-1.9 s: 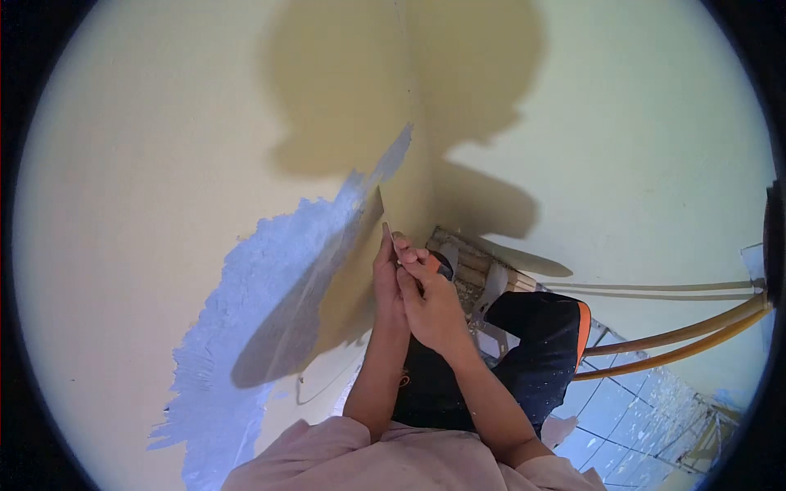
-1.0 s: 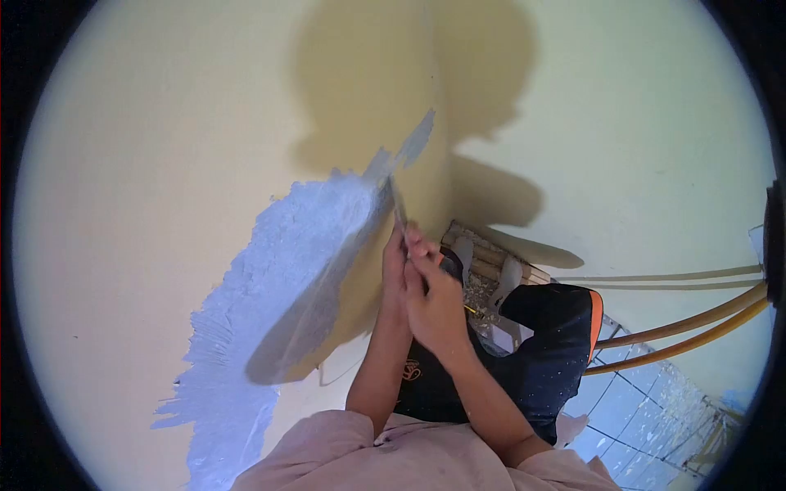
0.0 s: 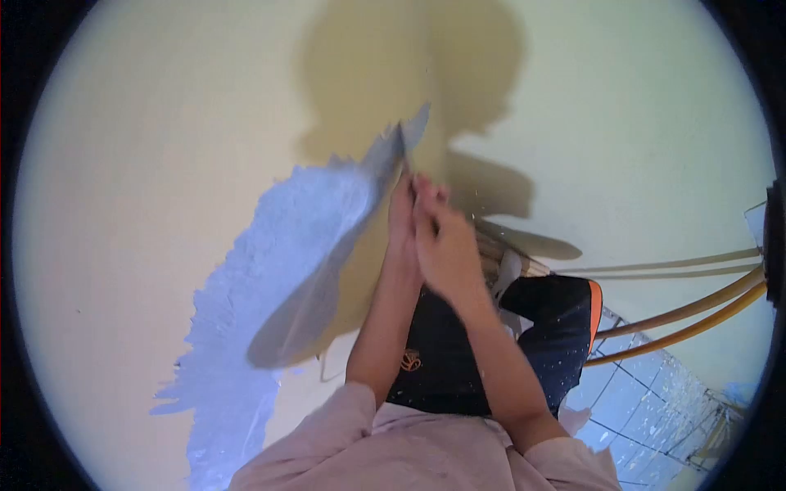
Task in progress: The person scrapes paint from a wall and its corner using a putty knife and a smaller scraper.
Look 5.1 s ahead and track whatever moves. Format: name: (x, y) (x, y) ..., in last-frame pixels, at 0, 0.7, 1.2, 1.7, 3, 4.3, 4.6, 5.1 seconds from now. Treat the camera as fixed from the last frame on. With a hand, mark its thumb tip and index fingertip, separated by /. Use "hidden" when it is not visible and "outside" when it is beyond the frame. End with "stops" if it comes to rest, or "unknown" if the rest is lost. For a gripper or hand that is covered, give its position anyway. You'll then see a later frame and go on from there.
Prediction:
putty knife with black and yellow handle: (411, 179) (427, 157) (440, 135) (452, 200) (494, 282) (407, 301) (387, 296) (388, 288)
left hand: (397, 175)/(416, 173) (417, 153)/(432, 160) (433, 127)/(452, 138) (443, 183)/(464, 184) (454, 303)/(457, 273) (399, 306)/(432, 305) (381, 293)/(400, 293) (378, 289)/(399, 297)
right hand: (422, 209)/(419, 197) (447, 194)/(442, 185) (452, 164)/(445, 149) (463, 224)/(461, 200) (501, 295)/(499, 281) (423, 341)/(423, 311) (396, 331)/(394, 305) (400, 319)/(397, 293)

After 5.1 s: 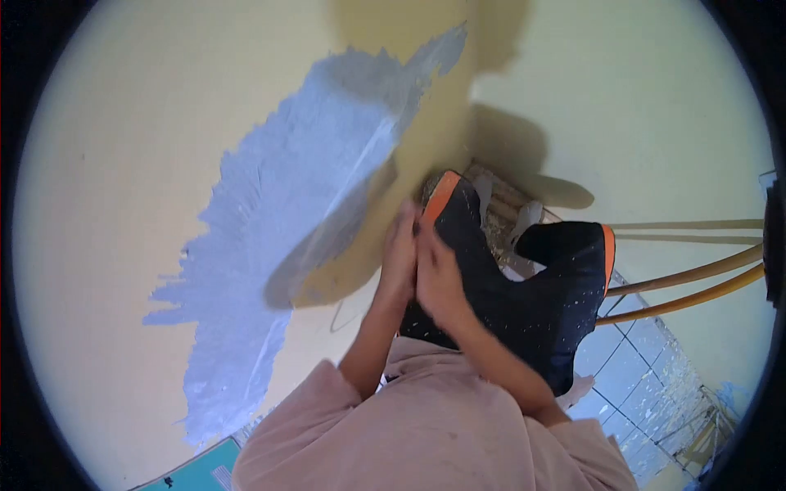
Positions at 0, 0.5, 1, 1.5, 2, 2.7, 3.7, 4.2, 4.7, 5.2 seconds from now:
putty knife with black and yellow handle: (413, 203) (395, 207) (401, 210) (407, 202) (421, 177) (433, 147) (432, 135) (431, 137) (442, 133) (445, 125)
left hand: (403, 203)/(423, 215) (388, 207)/(413, 221) (394, 207)/(418, 220) (398, 199)/(422, 208) (414, 181)/(435, 199) (427, 141)/(446, 159) (428, 121)/(454, 138) (421, 128)/(448, 142) (433, 123)/(462, 138) (441, 121)/(464, 131)
right hand: (424, 232)/(421, 209) (408, 244)/(402, 220) (416, 249)/(411, 224) (419, 236)/(415, 210) (430, 215)/(425, 201) (445, 175)/(441, 158) (455, 166)/(449, 143) (449, 171)/(445, 145) (463, 153)/(456, 141) (466, 146)/(458, 130)

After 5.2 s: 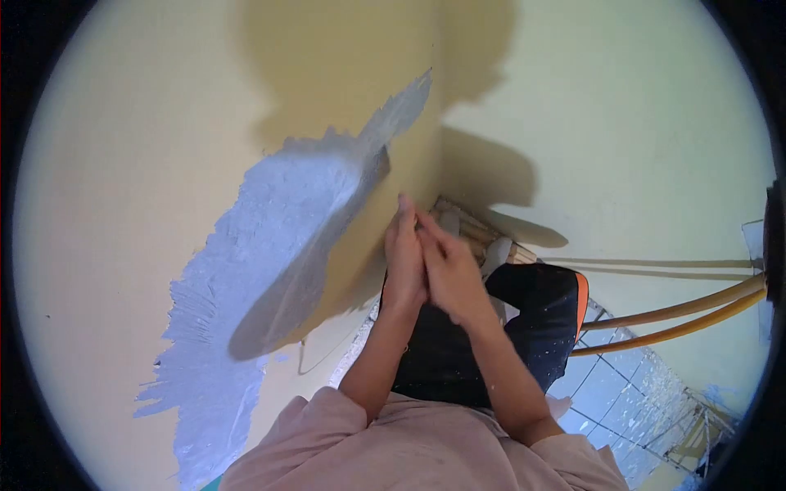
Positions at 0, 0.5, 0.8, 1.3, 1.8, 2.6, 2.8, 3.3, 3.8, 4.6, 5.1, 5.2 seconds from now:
putty knife with black and yellow handle: (405, 199) (409, 194) (434, 186) (444, 274) (374, 207) (393, 170) (387, 157) (401, 158) (408, 160) (421, 138) (419, 142) (427, 122)
left hand: (400, 195)/(426, 200) (401, 182)/(428, 192) (439, 180)/(448, 190) (390, 267)/(403, 250) (363, 200)/(401, 201) (387, 172)/(415, 195) (371, 164)/(403, 184) (393, 137)/(426, 160) (406, 134)/(443, 157) (424, 117)/(451, 137) (419, 126)/(453, 145) (417, 126)/(446, 143)
right hand: (427, 225)/(419, 203) (425, 222)/(420, 201) (450, 203)/(437, 191) (448, 304)/(445, 270) (391, 260)/(383, 219) (415, 215)/(403, 191) (399, 207)/(393, 179) (424, 196)/(415, 169) (430, 192)/(415, 168) (449, 160)/(436, 144) (444, 164)/(434, 147) (443, 161)/(432, 148)

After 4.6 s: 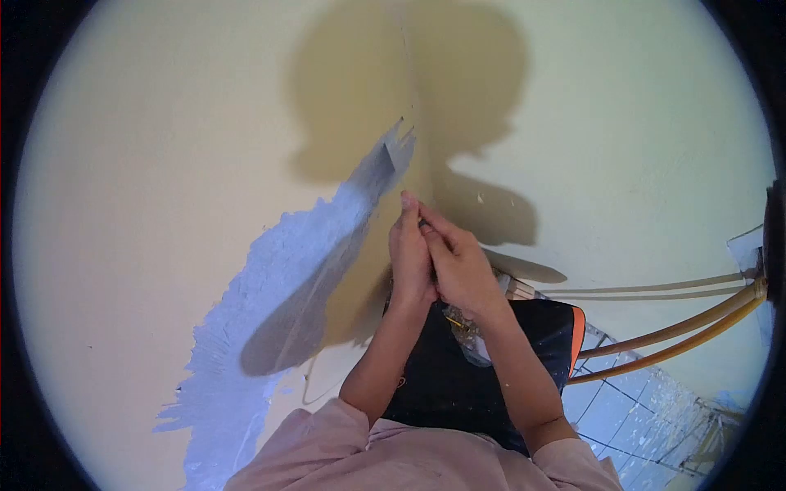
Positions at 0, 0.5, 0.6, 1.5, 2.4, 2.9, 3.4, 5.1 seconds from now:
putty knife with black and yellow handle: (408, 196) (406, 200) (413, 180) (411, 196) (417, 180) (421, 174) (425, 187) (368, 404)
left hand: (409, 177)/(435, 193) (406, 185)/(437, 200) (404, 184)/(432, 198) (409, 187)/(436, 196) (418, 181)/(440, 189) (415, 176)/(441, 188) (424, 188)/(445, 195) (372, 362)/(385, 368)
right hand: (432, 217)/(422, 200) (428, 220)/(421, 202) (427, 216)/(419, 203) (432, 217)/(425, 195) (433, 219)/(426, 203) (440, 207)/(431, 195) (447, 220)/(436, 212) (426, 431)/(425, 420)

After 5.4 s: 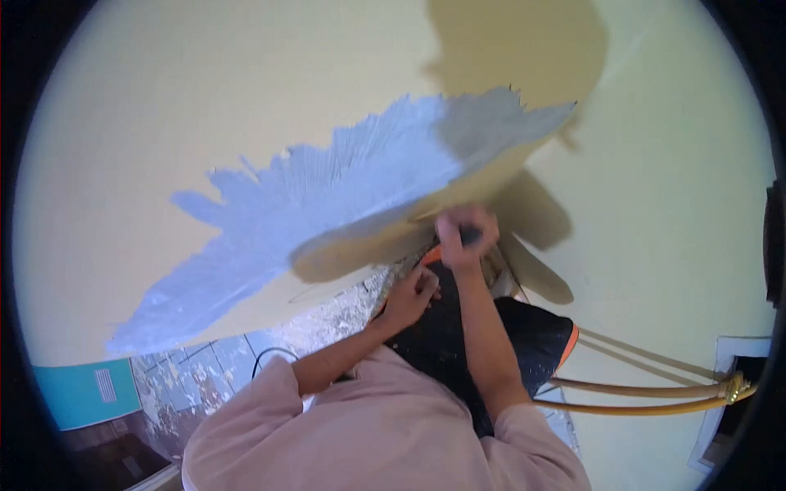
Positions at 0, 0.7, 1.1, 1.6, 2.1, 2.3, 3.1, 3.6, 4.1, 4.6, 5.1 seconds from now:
putty knife with black and yellow handle: (452, 227) (412, 292) (400, 300) (368, 294) (342, 290) (334, 293) (334, 285) (297, 316) (299, 306) (327, 338) (356, 340)
left hand: (434, 281)/(432, 283) (412, 279)/(426, 279) (410, 277)/(420, 296) (381, 267)/(391, 266) (356, 261)/(363, 264) (353, 262)/(353, 275) (346, 257)/(350, 264) (312, 283)/(308, 305) (321, 280)/(317, 288) (339, 298)/(340, 319) (376, 297)/(379, 293)
right hand: (441, 219)/(452, 219) (414, 333)/(421, 328) (419, 346)/(420, 312) (376, 343)/(378, 313) (353, 332)/(355, 307) (350, 341)/(354, 315) (332, 324)/(339, 301) (307, 363)/(311, 332) (310, 358)/(315, 328) (339, 384)/(343, 352) (383, 413)/(396, 407)

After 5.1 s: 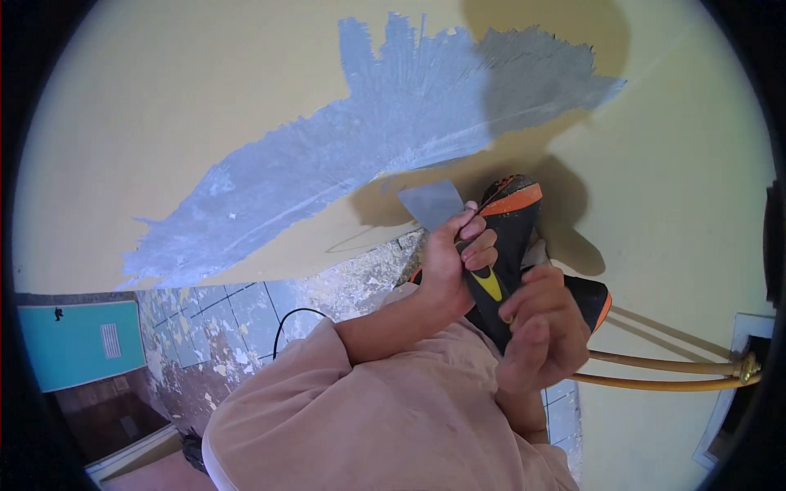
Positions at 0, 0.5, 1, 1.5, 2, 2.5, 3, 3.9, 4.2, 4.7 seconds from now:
putty knife with black and yellow handle: (462, 243) (444, 201) (451, 200) (444, 205) (447, 212) (441, 216) (432, 219) (420, 218) (426, 224) (428, 214)
left hand: (469, 211)/(473, 207) (451, 177)/(453, 174) (453, 179)/(449, 181) (445, 181)/(443, 181) (458, 189)/(458, 185) (438, 183)/(440, 180) (428, 181)/(431, 176) (425, 190)/(425, 185) (421, 189)/(420, 183) (426, 191)/(422, 190)
right hand: (510, 306)/(518, 303) (472, 203)/(494, 242) (477, 225)/(501, 261) (477, 233)/(495, 263) (485, 257)/(497, 275) (463, 280)/(481, 296) (456, 260)/(479, 287) (449, 265)/(477, 296) (449, 263)/(475, 295) (440, 239)/(472, 275)

